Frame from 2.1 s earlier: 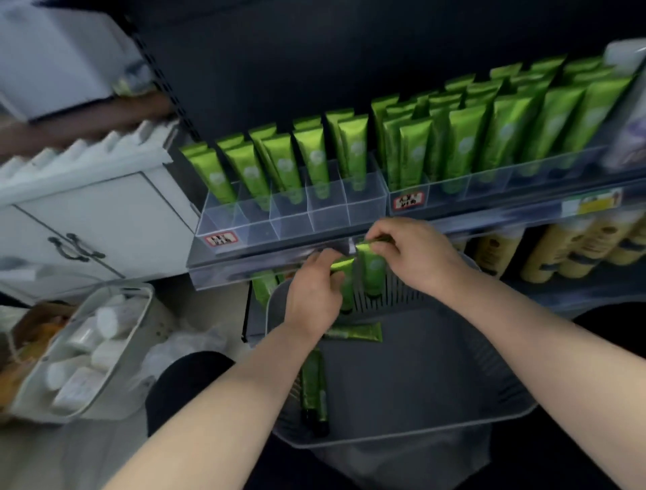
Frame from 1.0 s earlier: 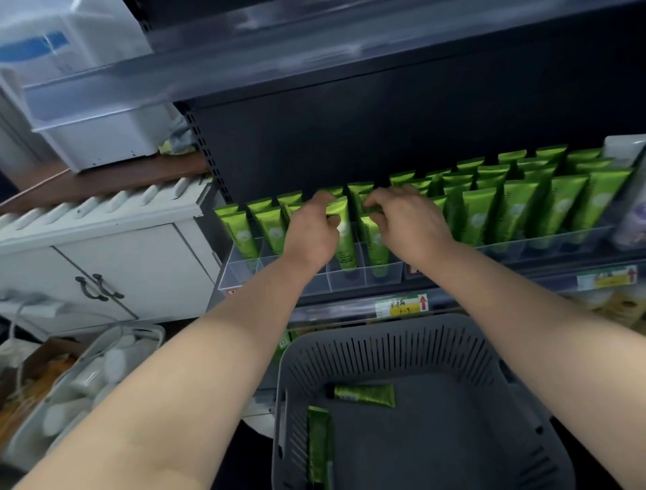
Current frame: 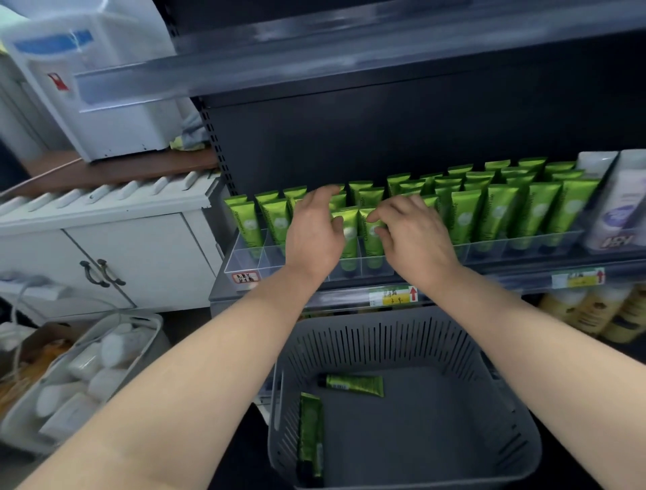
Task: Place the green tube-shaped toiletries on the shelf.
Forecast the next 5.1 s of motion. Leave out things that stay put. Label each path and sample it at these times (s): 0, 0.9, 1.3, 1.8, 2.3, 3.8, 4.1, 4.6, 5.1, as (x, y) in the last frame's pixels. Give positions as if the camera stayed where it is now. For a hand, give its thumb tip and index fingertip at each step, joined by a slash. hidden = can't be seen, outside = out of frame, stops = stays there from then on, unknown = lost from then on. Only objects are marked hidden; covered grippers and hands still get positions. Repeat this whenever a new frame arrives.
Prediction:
green tube with black cap: (352, 383) (352, 383) (352, 383) (349, 382) (361, 383) (413, 407) (399, 382) (332, 269) (299, 225)
green tube with black cap: (308, 433) (308, 433) (308, 433) (308, 433) (306, 413) (375, 438) (355, 385) (294, 270) (265, 224)
left hand: (334, 215)/(335, 183) (324, 335)/(333, 320) (332, 397)/(334, 380) (336, 398)/(338, 381) (335, 411)/(324, 395) (364, 426)/(367, 409) (359, 364)/(357, 362) (273, 241)/(275, 236) (237, 193)/(240, 189)
right hand: (383, 230)/(373, 218) (382, 344)/(366, 336) (385, 385)/(371, 375) (379, 392)/(369, 374) (393, 387)/(383, 379) (414, 380)/(405, 380) (400, 356)/(394, 357) (335, 236)/(331, 235) (307, 184)/(302, 187)

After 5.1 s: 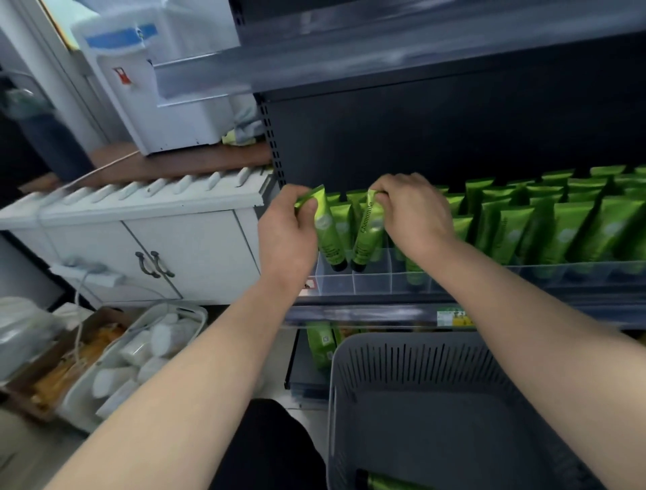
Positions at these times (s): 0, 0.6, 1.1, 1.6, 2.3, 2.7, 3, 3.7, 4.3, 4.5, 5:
green tube with black cap: (367, 232) (372, 253) stops
green tube with black cap: (328, 229) (338, 242) (339, 250) stops
green tube with black cap: (390, 483) (390, 483) (390, 483) (390, 483) (390, 483) outside outside (410, 406) (301, 240) (301, 233) (297, 252)
left hand: (308, 197)/(310, 192) (320, 211)/(329, 206) (320, 223)/(329, 206) (351, 269)/(370, 247) (411, 446)/(413, 434) outside/(411, 469) outside/(423, 458) (418, 402)/(415, 387) (292, 221)/(284, 211) (289, 213)/(287, 201) (297, 228)/(284, 214)
right hand: (383, 189)/(375, 191) (374, 222)/(363, 210) (380, 257)/(371, 245) (409, 291)/(401, 277) (474, 452)/(455, 434) (460, 441)/(449, 424) (461, 432)/(449, 414) (464, 415)/(449, 400) (373, 280)/(360, 259) (374, 278)/(363, 259) (385, 271)/(376, 254)

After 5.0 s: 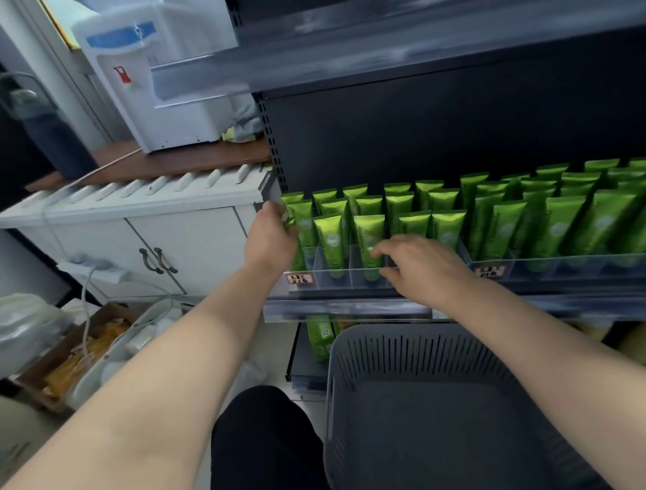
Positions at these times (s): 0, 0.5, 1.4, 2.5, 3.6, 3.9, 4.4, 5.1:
green tube with black cap: (331, 243) (331, 243) (331, 243) (331, 243) (332, 246) (325, 249) (322, 254) (322, 254)
green tube with black cap: (295, 248) (291, 247) (281, 233) stops
left hand: (294, 224)/(282, 210) (274, 218)/(266, 206) (293, 210)/(286, 213) (280, 197)/(284, 194) (325, 197)/(328, 192) (320, 197)/(325, 199) (313, 200)/(318, 195) (312, 189)/(322, 189)
right hand: (379, 265)/(370, 249) (368, 253)/(355, 238) (303, 194)/(296, 188) (285, 199)/(283, 202) (321, 221)/(323, 216) (316, 221)/(318, 220) (339, 226)/(340, 203) (353, 225)/(352, 208)

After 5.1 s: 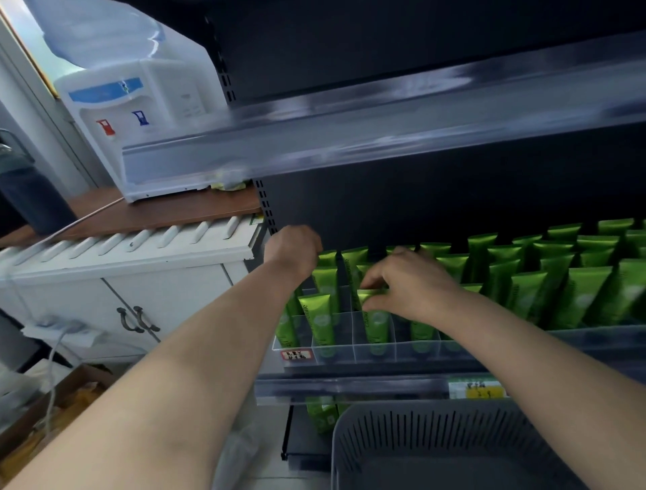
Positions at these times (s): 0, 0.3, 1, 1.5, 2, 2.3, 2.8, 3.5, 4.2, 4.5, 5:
green tube with black cap: (423, 333) (423, 333) (423, 333) (423, 333) (430, 322) (422, 324) (412, 316) stops
green tube with black cap: (470, 289) (470, 289) (470, 289) (470, 289) (470, 289) (470, 289) (458, 316) stops
green tube with black cap: (376, 318) (376, 318) (362, 322) stops
left hand: (308, 253)/(318, 251) (307, 251)/(318, 247) (362, 261)/(364, 252) (351, 266)/(354, 260) (385, 257)/(385, 246) (386, 258)/(391, 250) (397, 258)/(403, 254) (429, 250)/(430, 244) (440, 251)/(446, 253) (454, 243)/(457, 234) (451, 349)/(467, 336)
right hand: (357, 302)/(354, 279) (362, 307)/(358, 279) (359, 318)/(359, 281) (379, 308)/(377, 278) (419, 302)/(412, 273) (412, 285)/(407, 284) (438, 297)/(430, 272) (456, 284)/(446, 280) (493, 292)/(483, 269) (496, 301)/(485, 279) (534, 393)/(514, 353)

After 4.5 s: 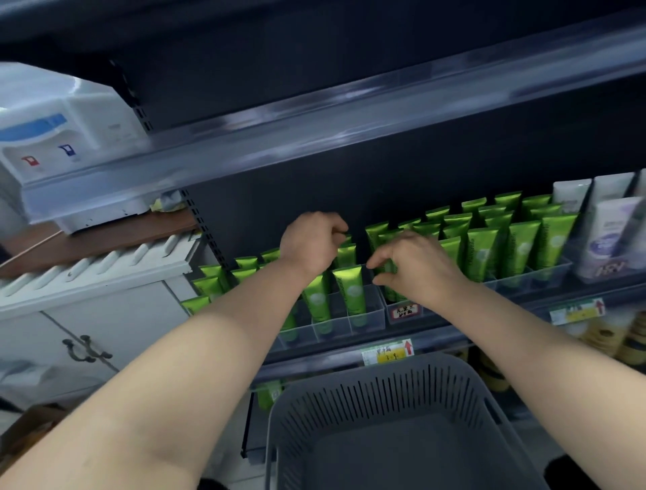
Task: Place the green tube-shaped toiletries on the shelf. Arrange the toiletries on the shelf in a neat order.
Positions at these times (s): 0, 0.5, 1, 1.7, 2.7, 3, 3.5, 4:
left hand: (341, 233)/(346, 226) (344, 319)/(359, 307) (326, 369)/(341, 333) (332, 368)/(344, 328) (388, 349)/(392, 319) (432, 311)/(434, 306) (377, 237)/(378, 227) (358, 231)/(365, 223)
right hand: (371, 275)/(364, 259) (409, 344)/(396, 316) (404, 345)/(395, 331) (421, 351)/(406, 342) (494, 335)/(480, 329) (500, 302)/(482, 288) (423, 239)/(409, 228) (398, 243)/(393, 252)

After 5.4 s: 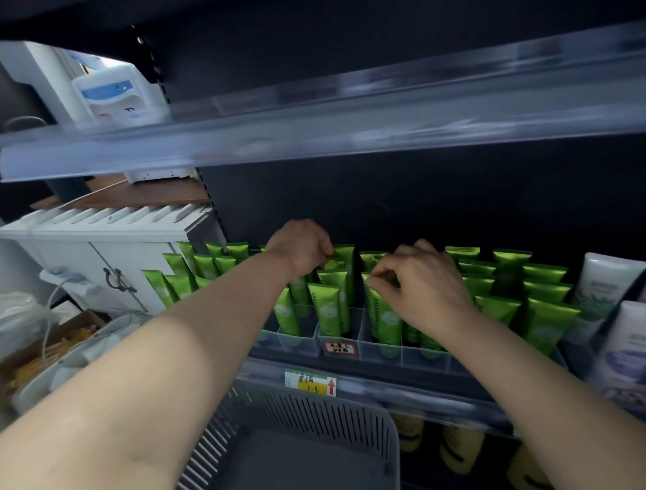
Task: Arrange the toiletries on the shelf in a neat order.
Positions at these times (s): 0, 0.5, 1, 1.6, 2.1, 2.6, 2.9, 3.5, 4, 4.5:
left hand: (323, 258)/(332, 253) (337, 256)/(348, 251) (363, 243)/(376, 231) (368, 242)/(376, 235) (380, 254)/(386, 252) (385, 260)/(385, 257) (377, 265)/(380, 262) (388, 268)/(384, 265) (395, 280)/(389, 274) (416, 243)/(424, 240)
right hand: (366, 275)/(369, 273) (373, 283)/(359, 281) (399, 282)/(391, 281) (409, 283)/(403, 269) (413, 290)/(405, 272) (417, 292)/(408, 266) (423, 294)/(412, 272) (442, 296)/(421, 274) (420, 299)/(410, 291) (474, 282)/(444, 265)

